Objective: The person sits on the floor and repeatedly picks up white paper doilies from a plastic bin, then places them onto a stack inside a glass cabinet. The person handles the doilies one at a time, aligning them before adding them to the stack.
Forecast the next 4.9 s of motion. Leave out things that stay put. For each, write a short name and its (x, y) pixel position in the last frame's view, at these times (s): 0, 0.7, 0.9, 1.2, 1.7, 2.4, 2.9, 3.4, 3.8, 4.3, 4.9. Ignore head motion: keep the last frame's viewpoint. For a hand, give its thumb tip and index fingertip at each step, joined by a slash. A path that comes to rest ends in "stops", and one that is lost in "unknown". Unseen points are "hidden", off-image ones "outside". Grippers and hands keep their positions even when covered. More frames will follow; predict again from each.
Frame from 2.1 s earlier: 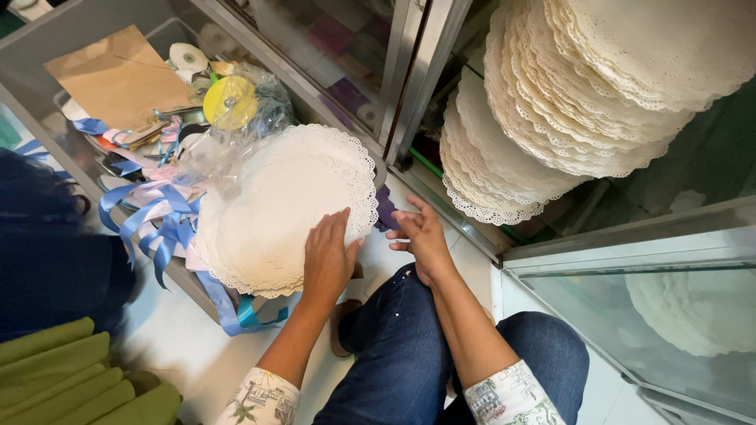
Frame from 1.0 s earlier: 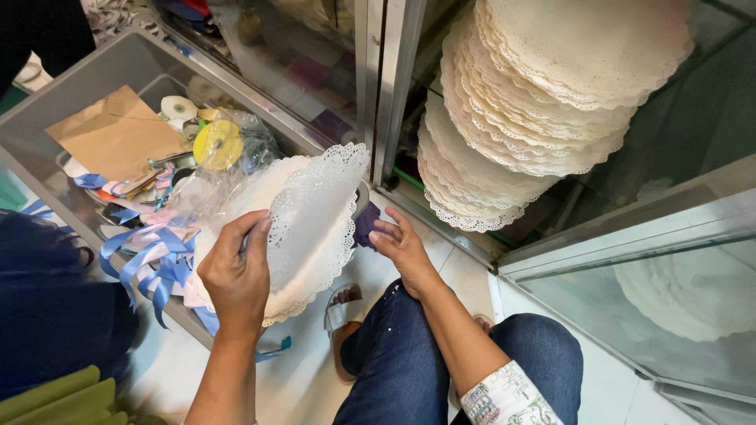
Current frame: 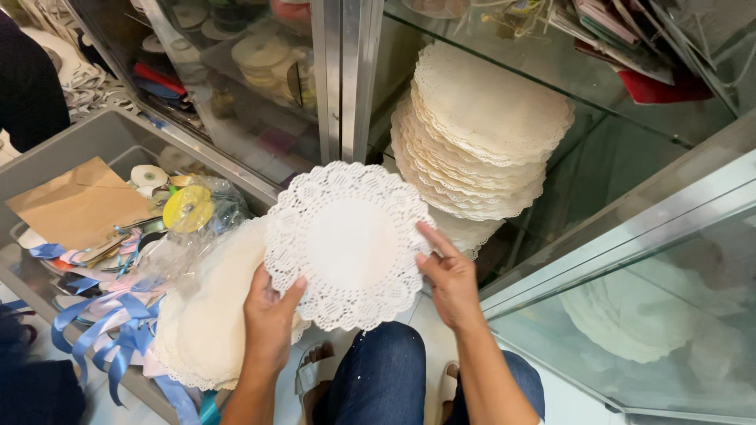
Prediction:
white paper doily: (348, 246) (482, 128) (489, 106) (487, 102) (479, 104) (494, 113) stops
white paper doily: (230, 283) (230, 283) (230, 283) (230, 283) (230, 283) (230, 283) (230, 283) (230, 283) (230, 283) (230, 283) (266, 273)
left hand: (304, 281)/(285, 250) (408, 151)/(379, 108) (430, 133)/(417, 91) (432, 125)/(437, 100) (469, 166)/(453, 122) (454, 200)/(449, 137) (314, 280)/(296, 241) (309, 317)/(286, 288) (309, 315)/(286, 290) (300, 312)/(284, 293) (292, 316)/(287, 319)
right hand: (415, 259)/(422, 227) (541, 156)/(556, 125) (546, 129)/(559, 102) (543, 127)/(559, 106) (488, 119)/(501, 97) (473, 148)/(487, 122) (365, 247)/(361, 231) (339, 289)/(334, 287) (340, 289)/(333, 287) (343, 285)/(334, 286) (344, 284)/(334, 286)

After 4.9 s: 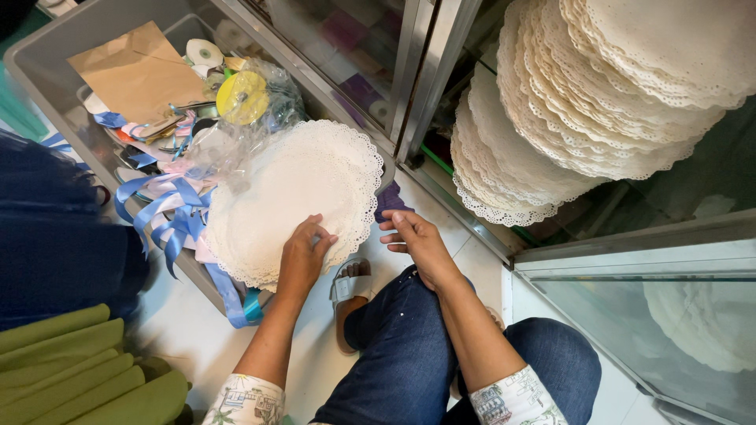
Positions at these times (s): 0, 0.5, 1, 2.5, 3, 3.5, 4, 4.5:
white paper doily: (313, 189) (313, 190) (312, 190) (366, 210) (458, 191) (560, 98) outside outside
left hand: (334, 236)/(329, 239) (327, 233)/(322, 239) (320, 231)/(317, 235) (342, 209)/(356, 200) (481, 161)/(496, 146) outside outside (386, 113)/(390, 96)
right hand: (396, 215)/(383, 214) (397, 214)/(385, 214) (399, 214)/(385, 214) (388, 215)/(413, 186) (478, 195)/(504, 150) (639, 157)/(747, 101) (736, 48)/outside (749, 56)/outside

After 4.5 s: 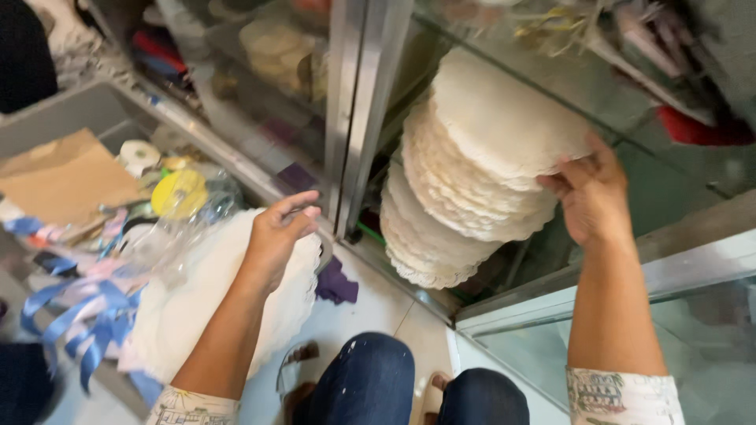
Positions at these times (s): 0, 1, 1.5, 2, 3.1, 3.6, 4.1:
white paper doily: (236, 269) (236, 269) (237, 287) (236, 289) (362, 255) (466, 174) (510, 113)
left hand: (313, 211)/(316, 195) (274, 336)/(265, 312) (262, 328)/(260, 317) (229, 328)/(236, 311) (292, 263)/(291, 239) (398, 143)/(388, 105) (371, 177)/(354, 141)
right hand: (562, 157)/(590, 137) (327, 306)/(332, 283) (332, 305)/(331, 288) (333, 304)/(332, 289) (399, 284)/(430, 243) (529, 210)/(545, 175) (562, 149)/(576, 132)

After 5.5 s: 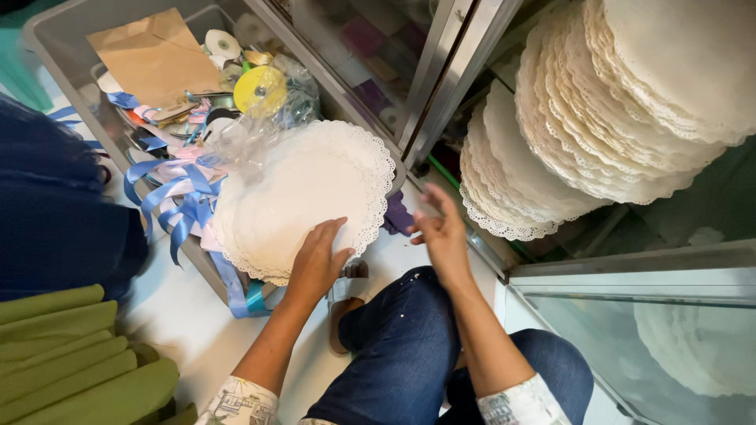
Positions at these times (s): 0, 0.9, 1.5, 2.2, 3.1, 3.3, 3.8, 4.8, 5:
white paper doily: (323, 187) (323, 187) (323, 187) (343, 181) (549, 138) (628, 115) outside (702, 65) (702, 65)
left hand: (350, 252)/(344, 217) (353, 269)/(358, 224) (357, 254)/(360, 220) (321, 213)/(335, 208) (434, 119)/(424, 83) (488, 89)/(479, 54) (597, 23)/outside (340, 193)/(331, 170) (323, 220)/(313, 193)
right hand: (418, 214)/(429, 186) (413, 223)/(411, 210) (414, 223)/(412, 210) (411, 223)/(409, 212) (570, 204)/(642, 168) (630, 197)/(663, 158) (747, 113)/outside (706, 160)/(743, 140) (564, 186)/(586, 167)

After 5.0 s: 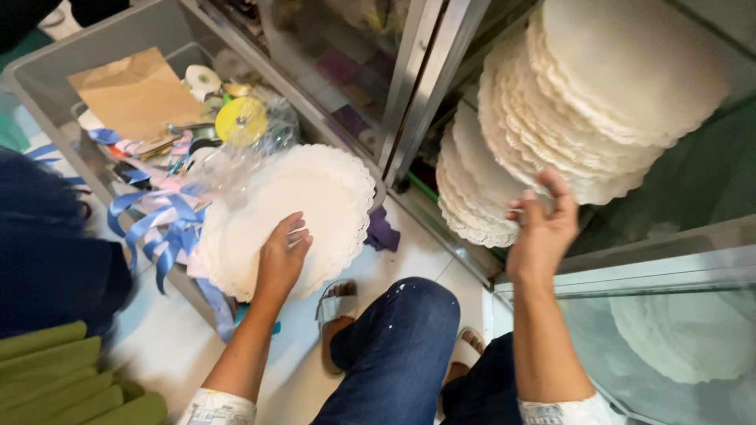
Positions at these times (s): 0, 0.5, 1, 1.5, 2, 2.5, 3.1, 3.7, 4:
white paper doily: (307, 207) (307, 207) (307, 207) (307, 207) (327, 206) (324, 207) (318, 208) (456, 201) (551, 159)
left hand: (308, 239)/(298, 213) (330, 267)/(329, 240) (330, 264)/(327, 241) (331, 262)/(324, 240) (327, 255)/(320, 244) (330, 257)/(321, 249) (312, 240)/(317, 235) (373, 160)/(376, 140) (452, 106)/(454, 67)
right hand: (529, 192)/(547, 173) (391, 241)/(390, 227) (403, 238)/(401, 226) (406, 238)/(403, 226) (406, 239)/(403, 226) (407, 238)/(404, 226) (405, 238)/(403, 226) (465, 230)/(492, 201) (578, 190)/(664, 148)

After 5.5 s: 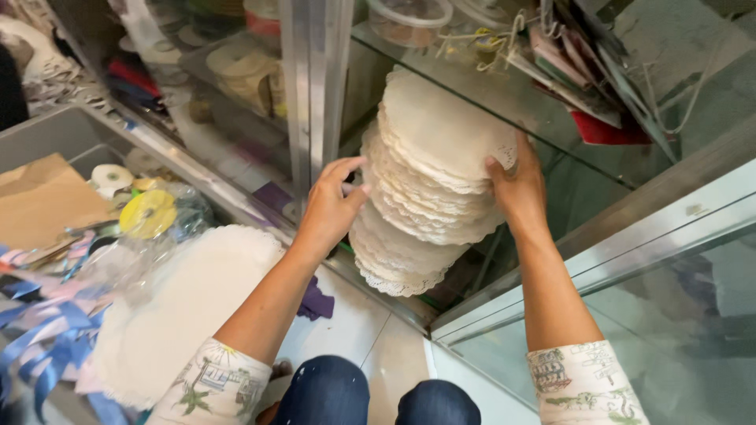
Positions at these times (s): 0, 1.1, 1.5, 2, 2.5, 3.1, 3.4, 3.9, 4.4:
white paper doily: (451, 123) (440, 146) stops
white paper doily: (213, 286) (213, 286) (213, 286) (212, 294) (216, 292) (216, 293) (216, 292) (217, 293) (203, 299)
left hand: (367, 189)/(365, 159) (248, 345)/(239, 319) (251, 345)/(243, 324) (245, 342)/(239, 334) (244, 336)/(239, 340) (250, 337)/(242, 333) (245, 332)/(240, 338) (242, 329)/(240, 335) (214, 325)/(217, 324)
right hand: (486, 158)/(517, 130) (378, 322)/(383, 301) (300, 285)/(307, 277) (305, 296)/(313, 292) (303, 296)/(306, 292) (303, 293)/(306, 290) (303, 293)/(306, 290) (304, 294)/(305, 291) (305, 291)/(300, 290)

